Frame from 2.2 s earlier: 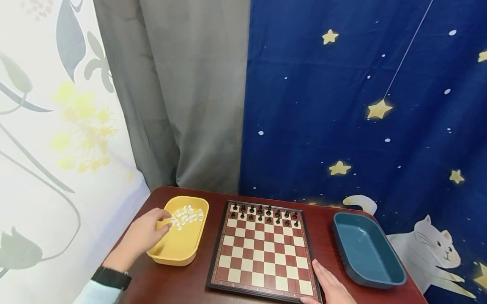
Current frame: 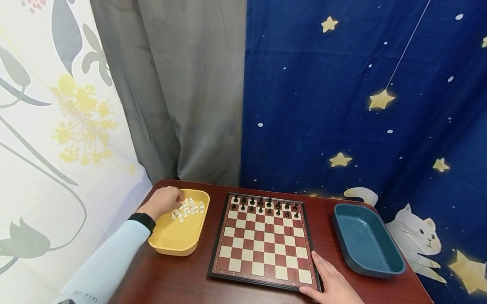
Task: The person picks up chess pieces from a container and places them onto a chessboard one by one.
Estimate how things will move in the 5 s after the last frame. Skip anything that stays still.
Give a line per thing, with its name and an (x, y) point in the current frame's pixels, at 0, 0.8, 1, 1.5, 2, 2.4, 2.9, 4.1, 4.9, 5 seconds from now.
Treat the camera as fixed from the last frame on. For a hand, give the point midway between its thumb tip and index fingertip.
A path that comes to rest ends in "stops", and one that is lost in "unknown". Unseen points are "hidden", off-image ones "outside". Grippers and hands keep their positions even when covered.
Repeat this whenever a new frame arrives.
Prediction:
white chess rook: hidden hidden hidden (187, 206) (220, 247) (223, 260) stops
left hand: (185, 204) (190, 206) (189, 204) (197, 208) (225, 245) (228, 260) (228, 261) (191, 205) (187, 196) (187, 196)

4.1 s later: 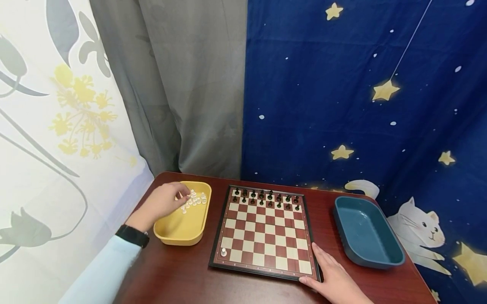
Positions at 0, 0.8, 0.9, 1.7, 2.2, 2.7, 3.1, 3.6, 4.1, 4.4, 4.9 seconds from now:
white chess knight: hidden hidden hidden hidden hidden (194, 187) (224, 225) (235, 255) stops
left hand: (192, 198) (188, 189) (188, 189) (191, 191) (189, 189) (199, 187) (228, 223) (241, 252) stops

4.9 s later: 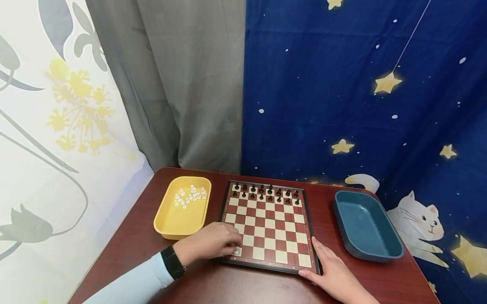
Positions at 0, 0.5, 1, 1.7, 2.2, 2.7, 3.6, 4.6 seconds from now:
white chess bishop: hidden hidden hidden hidden hidden (182, 189) (216, 207) (248, 250)
left hand: (243, 248) (237, 233) (205, 191) (186, 191) (184, 190) (188, 187) (220, 205) (254, 249)

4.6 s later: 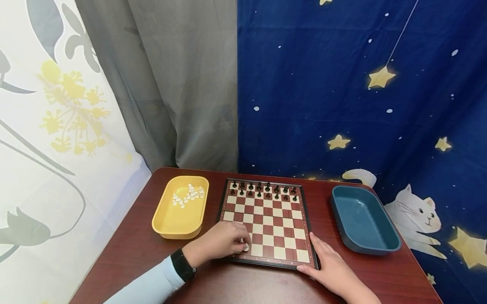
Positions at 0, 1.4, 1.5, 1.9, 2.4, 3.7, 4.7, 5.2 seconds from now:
white chess queen: hidden hidden hidden hidden hidden hidden (209, 190) (244, 223)
left hand: (252, 246) (250, 244) (250, 243) (245, 232) (209, 192) (192, 186) (214, 187) (249, 219)

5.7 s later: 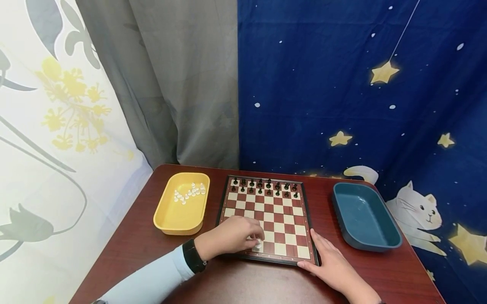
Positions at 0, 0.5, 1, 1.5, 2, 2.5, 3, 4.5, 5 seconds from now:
white chess king: hidden hidden hidden hidden hidden hidden hidden (266, 223) (270, 244)
left hand: (265, 241) (264, 243) (264, 242) (233, 199) (199, 177) (194, 183) (196, 185) (272, 225) (277, 243)

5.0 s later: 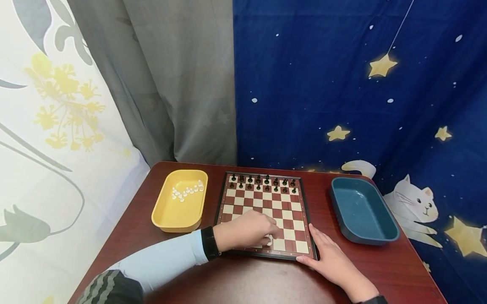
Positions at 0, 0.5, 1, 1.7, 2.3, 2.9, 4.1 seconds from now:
left hand: (276, 240) (276, 243) (275, 242) (270, 232) (221, 180) (201, 178) (203, 177)

